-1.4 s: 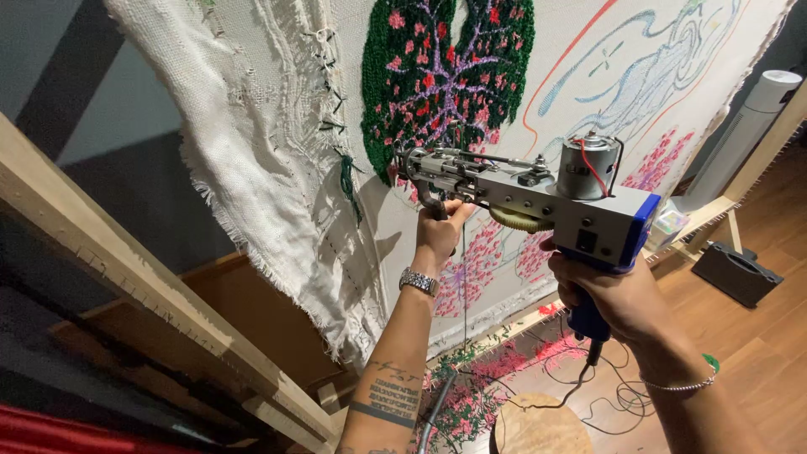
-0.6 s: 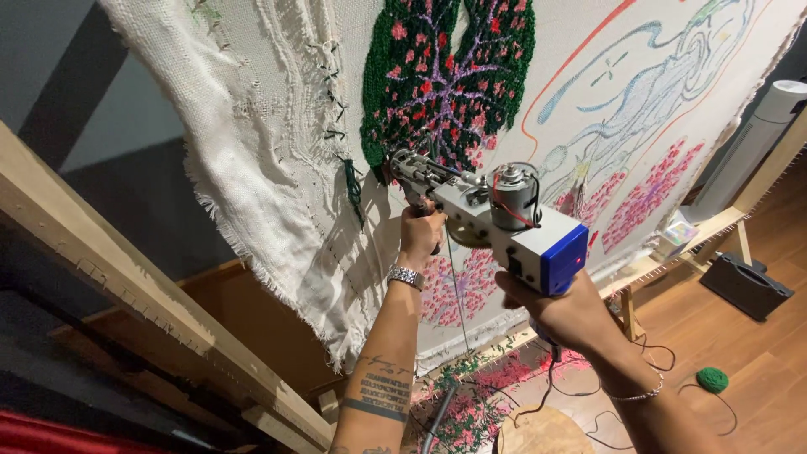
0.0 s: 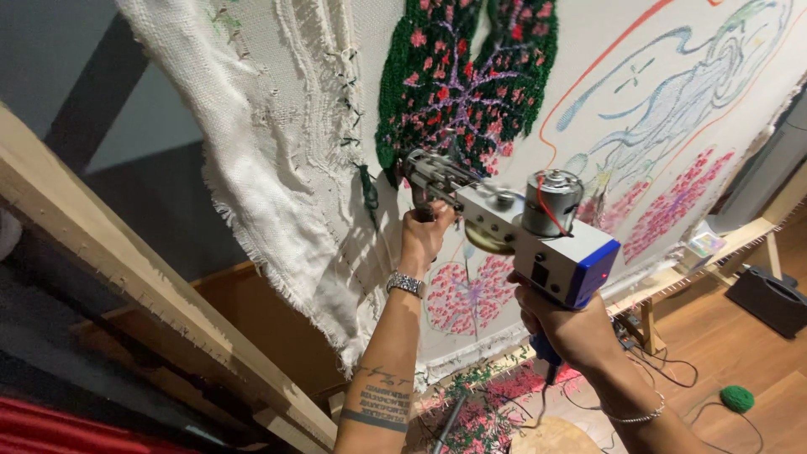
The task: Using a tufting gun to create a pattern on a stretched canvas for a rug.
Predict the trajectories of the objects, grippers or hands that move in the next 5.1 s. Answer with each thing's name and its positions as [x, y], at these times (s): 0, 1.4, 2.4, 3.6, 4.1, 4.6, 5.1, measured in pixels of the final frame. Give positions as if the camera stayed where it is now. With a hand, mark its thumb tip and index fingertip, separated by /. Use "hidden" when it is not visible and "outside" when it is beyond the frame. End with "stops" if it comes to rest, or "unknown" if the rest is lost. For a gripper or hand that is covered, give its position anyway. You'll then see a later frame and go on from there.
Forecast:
silver and blue tufting gun: [517, 230] [557, 229] [517, 225] [560, 233] [583, 239] [600, 241] [603, 247]
left hand: [450, 208]/[446, 210] [495, 231]/[492, 235] [466, 216]/[458, 209] [486, 221]/[487, 222] [502, 243]/[494, 246] [449, 200]/[428, 193] [403, 164]/[401, 157]
right hand: [518, 294]/[515, 283] [575, 304]/[571, 281] [529, 294]/[525, 274] [571, 305]/[564, 283] [601, 318]/[589, 286] [622, 325]/[614, 301] [618, 330]/[606, 302]

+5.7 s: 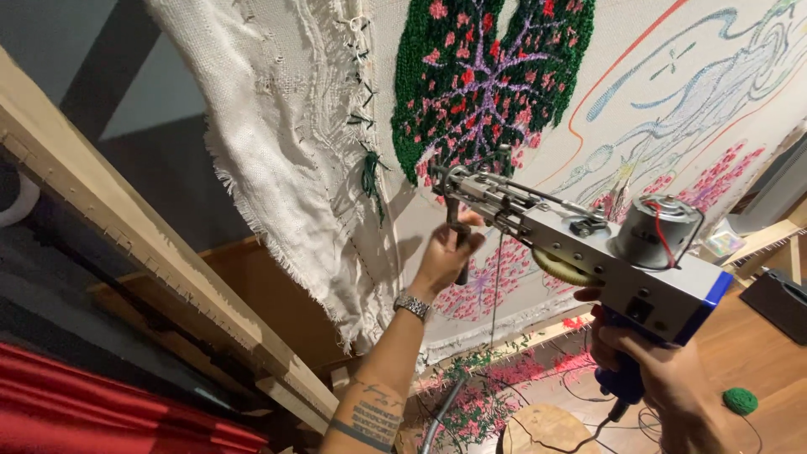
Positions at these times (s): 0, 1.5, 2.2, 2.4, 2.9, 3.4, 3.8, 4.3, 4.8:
silver and blue tufting gun: [583, 252] [518, 263] [524, 261] [519, 261] [528, 261] [528, 257] [541, 262] [586, 274] [581, 279]
left hand: [483, 238]/[483, 227] [451, 238]/[439, 234] [451, 240]/[445, 231] [443, 242]/[438, 232] [419, 225]/[429, 229] [452, 230]/[440, 233] [459, 230]/[442, 230] [504, 248]/[509, 240] [512, 266]/[517, 256]
right hand: [602, 336]/[593, 308] [530, 330]/[527, 308] [536, 330]/[529, 305] [534, 330]/[526, 312] [538, 332]/[532, 310] [536, 333]/[529, 311] [551, 337]/[548, 317] [603, 356]/[596, 329] [607, 360]/[604, 330]

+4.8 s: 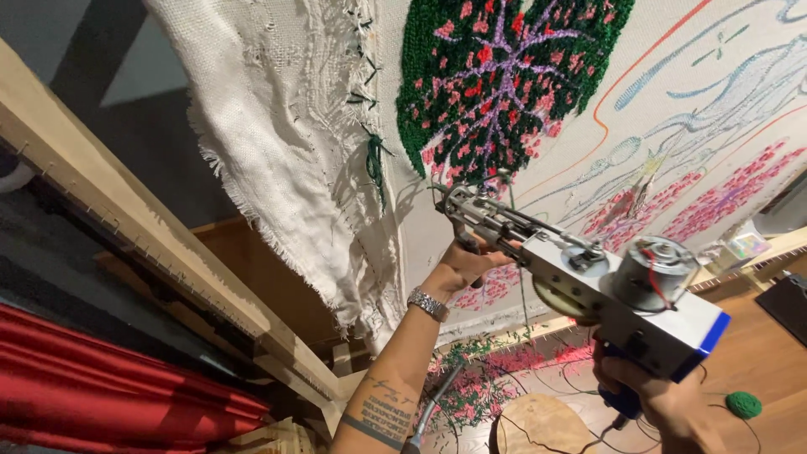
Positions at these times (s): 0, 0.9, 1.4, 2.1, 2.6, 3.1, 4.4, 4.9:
silver and blue tufting gun: [586, 277] [524, 259] [530, 254] [538, 258] [544, 252] [570, 261] [604, 278] [576, 262]
left hand: [514, 258]/[521, 247] [470, 223]/[465, 228] [468, 215]/[462, 222] [468, 221]/[460, 223] [466, 210]/[456, 218] [480, 230]/[468, 229] [441, 216]/[445, 203] [497, 240]/[478, 239]
right hand: [604, 364]/[605, 333] [539, 336]/[532, 304] [542, 336]/[541, 323] [545, 339]/[538, 320] [546, 333]/[537, 308] [583, 346]/[575, 328] [616, 368]/[608, 344] [598, 354]/[590, 319]

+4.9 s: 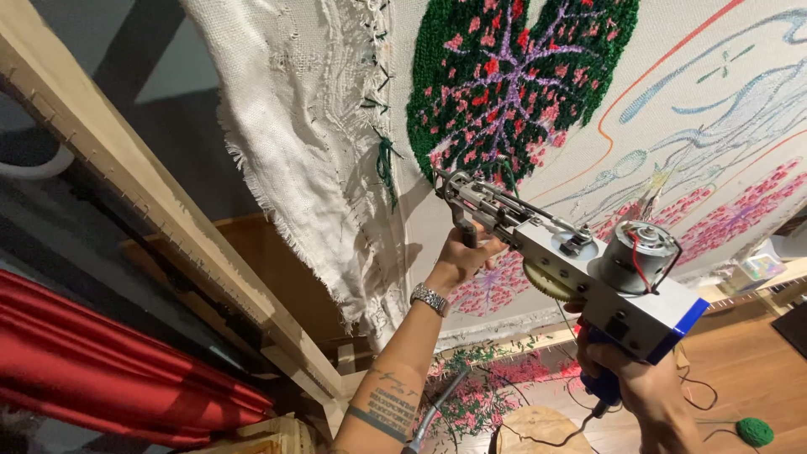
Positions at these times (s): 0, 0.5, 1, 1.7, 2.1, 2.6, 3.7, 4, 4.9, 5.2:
silver and blue tufting gun: [575, 265] [555, 254] [535, 258] [541, 255] [577, 263] [615, 270] [701, 306] [565, 246] [521, 280] [503, 286]
green yarn ball: [754, 431] [754, 431] [754, 431] [754, 431] [754, 431] [754, 431] [754, 431] [754, 431] outside outside
left hand: [501, 243]/[483, 242] [489, 231]/[485, 237] [473, 227]/[464, 233] [460, 212]/[455, 219] [499, 227]/[488, 226] [518, 248]/[505, 249] [604, 284]/[599, 301] [524, 255]/[517, 258] [498, 267]/[507, 271] [483, 277]/[485, 278]
right hand: [591, 352]/[585, 319] [570, 340]/[568, 305] [538, 339]/[536, 318] [544, 341]/[538, 307] [592, 352]/[587, 331] [641, 355]/[636, 329] [618, 369]/[612, 355] [688, 429]/[698, 442] unknown

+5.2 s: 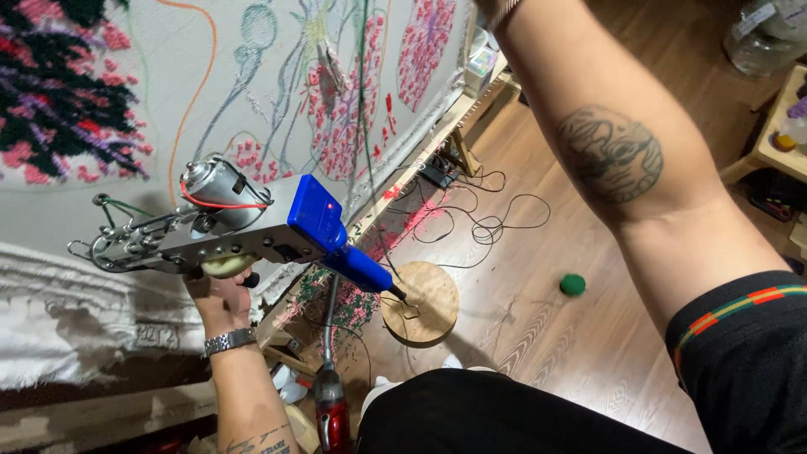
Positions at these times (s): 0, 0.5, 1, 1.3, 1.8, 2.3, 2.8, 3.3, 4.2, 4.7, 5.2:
silver and blue tufting gun: [240, 235] [237, 240] [249, 189] [277, 166] [281, 145] [233, 168] [215, 166] [174, 173] [152, 202] [161, 192] [161, 199]
green yarn ball: [572, 285] [562, 322] hidden hidden hidden hidden hidden hidden hidden hidden hidden
left hand: [206, 243]/[216, 240] [193, 272]/[198, 277] [194, 245]/[206, 254] [187, 230]/[181, 221] outside [162, 218]/[147, 195] [176, 193]/[156, 191] [130, 190]/[125, 191] [51, 226]/[77, 245] [55, 224]/[70, 239] [48, 223]/[64, 245]
right hand: outside/[418, 6] [382, 132]/[377, 112] [293, 236]/[283, 224] [311, 204]/[322, 202] [319, 188]/[324, 184] [266, 215]/[277, 208] [223, 225]/[237, 215] [171, 238]/[190, 219] [159, 301]/[152, 284] [159, 290]/[145, 273] [179, 298]/[175, 280]

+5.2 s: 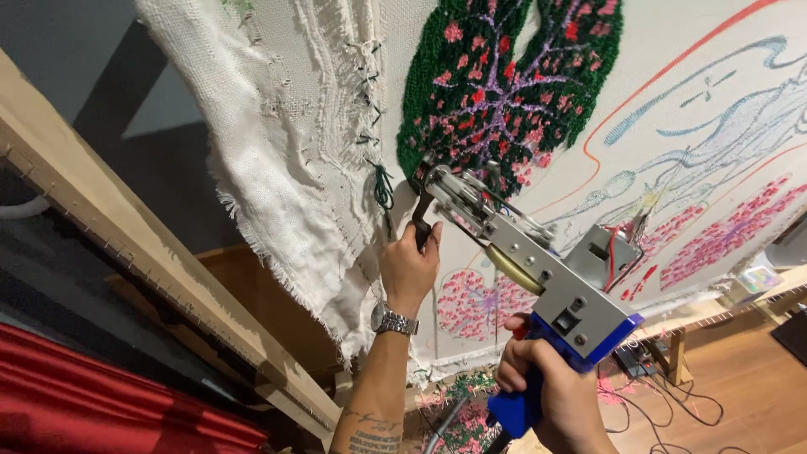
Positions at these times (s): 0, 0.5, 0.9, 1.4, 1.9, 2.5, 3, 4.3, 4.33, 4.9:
silver and blue tufting gun: [536, 262] [550, 260] [576, 272] [616, 293] [600, 295] [594, 294] [570, 289] [518, 280] stops
left hand: [438, 224]/[424, 239] [434, 230]/[420, 235] [481, 241]/[467, 250] [427, 196]/[416, 183] [409, 187]/[406, 183] [422, 184]/[417, 173] [422, 227]/[428, 232] [428, 240]/[427, 252] [427, 238]/[423, 250] [427, 236]/[423, 247]
right hand: [519, 345]/[508, 325] [534, 346]/[512, 319] [576, 365]/[556, 340] [616, 384]/[598, 348] [610, 392]/[589, 354] [602, 389]/[583, 355] [585, 384]/[571, 351] [508, 356]/[504, 338] [508, 356]/[500, 333] [519, 354]/[514, 338]

